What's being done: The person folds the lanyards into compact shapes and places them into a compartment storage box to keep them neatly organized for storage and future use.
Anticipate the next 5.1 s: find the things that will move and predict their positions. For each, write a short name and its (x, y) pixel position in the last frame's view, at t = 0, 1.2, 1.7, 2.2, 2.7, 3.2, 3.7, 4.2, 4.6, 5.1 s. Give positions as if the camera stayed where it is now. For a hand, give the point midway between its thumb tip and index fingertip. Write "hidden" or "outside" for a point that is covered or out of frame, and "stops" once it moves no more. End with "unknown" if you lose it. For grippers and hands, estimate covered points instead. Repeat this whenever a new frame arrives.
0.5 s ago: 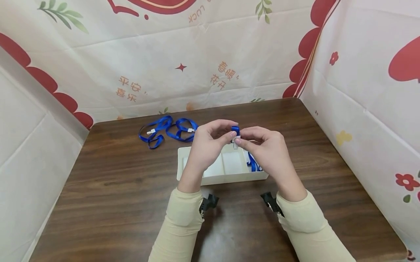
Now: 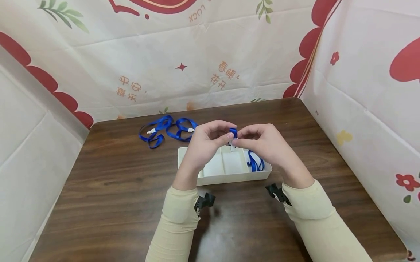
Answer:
blue lanyard with white clip: (233, 135) (231, 147) (230, 156) (231, 158) (232, 163) stops
blue lanyard with white clip: (182, 130) (182, 130) (182, 130) (182, 130) (182, 130) (182, 130) (182, 130) (182, 130) (191, 130) (190, 131)
left hand: (241, 131) (201, 159) (199, 161) unknown
right hand: (240, 141) (242, 154) (241, 162) (242, 163) (241, 155) (239, 145) (237, 139) (231, 130) (216, 122) (206, 129)

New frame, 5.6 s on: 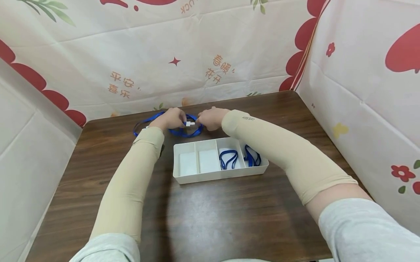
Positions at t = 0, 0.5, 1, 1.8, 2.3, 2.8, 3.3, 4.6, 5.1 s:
blue lanyard with white clip: (189, 126) (189, 127) (188, 127) (188, 124) (186, 125) (185, 124) (188, 121) (193, 91) (198, 83)
left hand: (191, 125) (195, 123) (197, 123) (196, 124) (191, 128) (193, 127) (197, 121) (201, 75) (212, 88)
right hand: (208, 125) (200, 123) (199, 123) (209, 122) (221, 121) (220, 126) (219, 130) (196, 69) (202, 60)

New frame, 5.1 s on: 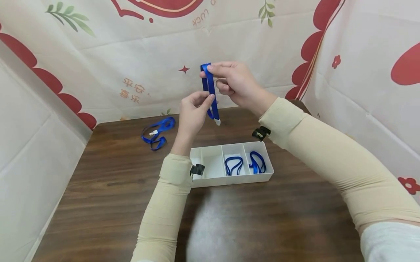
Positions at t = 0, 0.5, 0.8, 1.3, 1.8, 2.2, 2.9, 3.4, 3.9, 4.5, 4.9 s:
blue lanyard with white clip: (210, 92) (208, 100) (211, 108) (208, 114) (214, 124) (223, 114) (222, 116) (220, 121) (222, 126) (219, 127) (226, 126)
left hand: (221, 95) (206, 85) (209, 86) (211, 89) (216, 94) (224, 110) (230, 115) (230, 116) (225, 112) (221, 101) (230, 107)
right hand: (212, 69) (213, 75) (212, 87) (216, 101) (220, 104) (228, 96) (224, 98) (222, 107) (221, 107) (223, 112) (229, 108)

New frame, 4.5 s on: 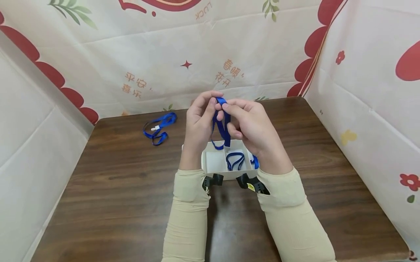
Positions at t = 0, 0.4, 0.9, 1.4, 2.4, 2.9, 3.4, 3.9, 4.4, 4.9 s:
blue lanyard with white clip: (222, 122) (229, 121) (231, 116) (238, 96) (234, 105) (234, 104) (230, 105) (231, 107) (230, 107) (233, 107)
left hand: (224, 96) (233, 102) (233, 107) (235, 120) (239, 119) (243, 122) (242, 124) stops
right hand: (226, 107) (232, 103) (234, 96) (247, 73) (235, 81) (237, 75) (231, 81) (234, 84) (232, 85) (238, 92)

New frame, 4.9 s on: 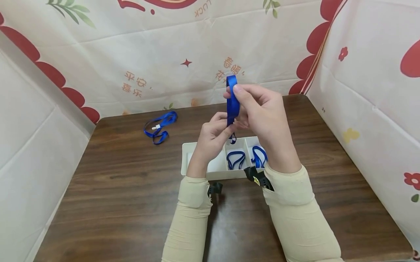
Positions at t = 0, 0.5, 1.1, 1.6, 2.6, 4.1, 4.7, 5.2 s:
blue lanyard with white clip: (232, 106) (238, 107) (237, 108) (235, 108) (236, 107) (215, 114) (216, 113) (212, 117)
left hand: (244, 126) (249, 128) (251, 125) (245, 119) (249, 122) (223, 102) (217, 101) (211, 101)
right hand: (237, 91) (247, 85) (244, 85) (241, 83) (241, 80) (234, 137) (254, 111) (241, 138)

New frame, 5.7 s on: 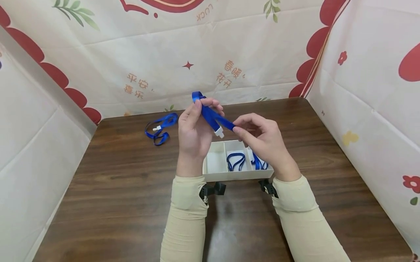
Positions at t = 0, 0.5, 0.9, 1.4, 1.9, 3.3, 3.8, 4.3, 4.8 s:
blue lanyard with white clip: (211, 115) (213, 114) (212, 113) (220, 113) (214, 113) (221, 115) (219, 113) (210, 110) (215, 111)
left hand: (211, 100) (213, 99) (212, 98) (222, 100) (215, 98) (224, 100) (222, 99) (214, 94) (219, 98)
right hand: (241, 129) (240, 131) (241, 128) (259, 114) (244, 125) (245, 127) (246, 126) (239, 128) (235, 125)

